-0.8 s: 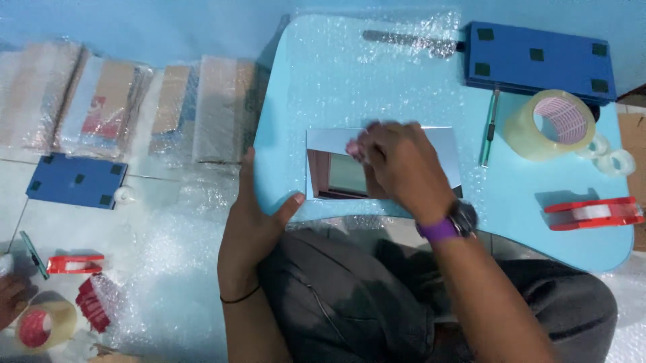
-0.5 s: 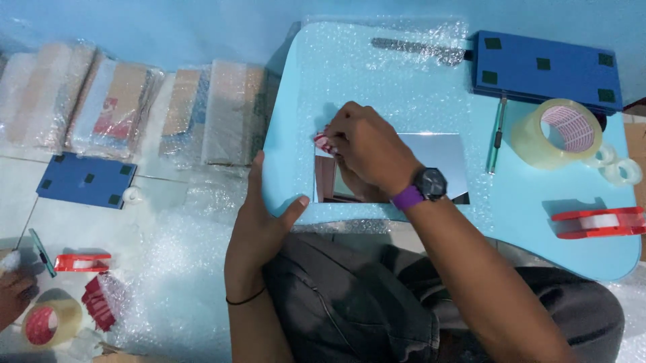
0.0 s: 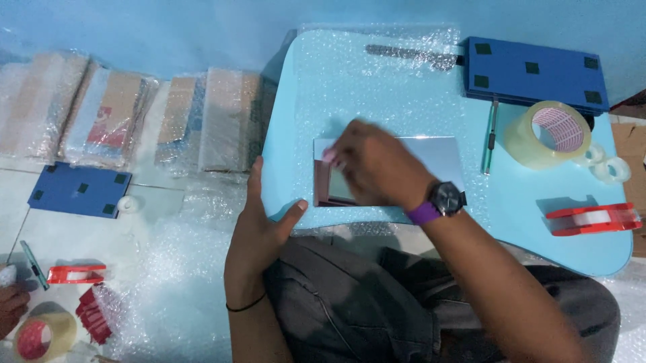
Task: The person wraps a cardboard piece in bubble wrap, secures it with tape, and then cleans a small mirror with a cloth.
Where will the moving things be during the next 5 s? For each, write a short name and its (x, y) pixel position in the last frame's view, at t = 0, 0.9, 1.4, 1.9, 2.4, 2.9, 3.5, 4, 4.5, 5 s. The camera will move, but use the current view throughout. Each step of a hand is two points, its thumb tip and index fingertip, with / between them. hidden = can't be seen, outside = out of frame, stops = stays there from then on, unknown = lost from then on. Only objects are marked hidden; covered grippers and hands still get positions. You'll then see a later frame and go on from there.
small red cloth: (331, 155) (371, 134) (367, 135) (392, 143) (442, 155) (418, 161) (359, 169) (331, 158) (324, 180) (322, 141)
left hand: (308, 194)/(257, 154) (304, 209)/(263, 162) (306, 206)/(263, 160) (306, 206)/(263, 159) (303, 201)/(259, 158) (307, 210)/(257, 158) (315, 209)/(266, 160) (310, 210)/(261, 161) stops
right hand: (341, 157)/(336, 154) (376, 148)/(365, 141) (369, 157)/(372, 139) (385, 158)/(381, 150) (446, 166)/(442, 157) (419, 171)/(415, 166) (362, 181)/(352, 178) (342, 166)/(338, 165) (332, 184)/(332, 181) (332, 145)/(329, 145)

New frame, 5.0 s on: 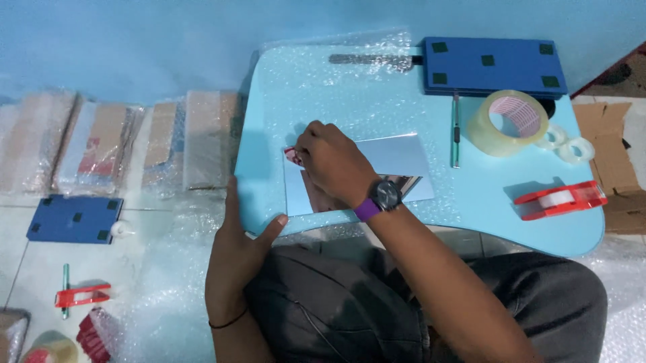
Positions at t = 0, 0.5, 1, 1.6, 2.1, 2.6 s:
small red cloth: (293, 155) (285, 164) (302, 162) (311, 165) (354, 147) (395, 134)
left hand: (284, 223)/(235, 180) (286, 209)/(231, 179) (283, 224)/(236, 184) (281, 218)/(234, 176) stops
right hand: (303, 158)/(300, 158) (295, 173)/(291, 171) (315, 183)/(307, 185) (315, 190)/(303, 178) (334, 172)/(333, 150) (382, 170)/(370, 154)

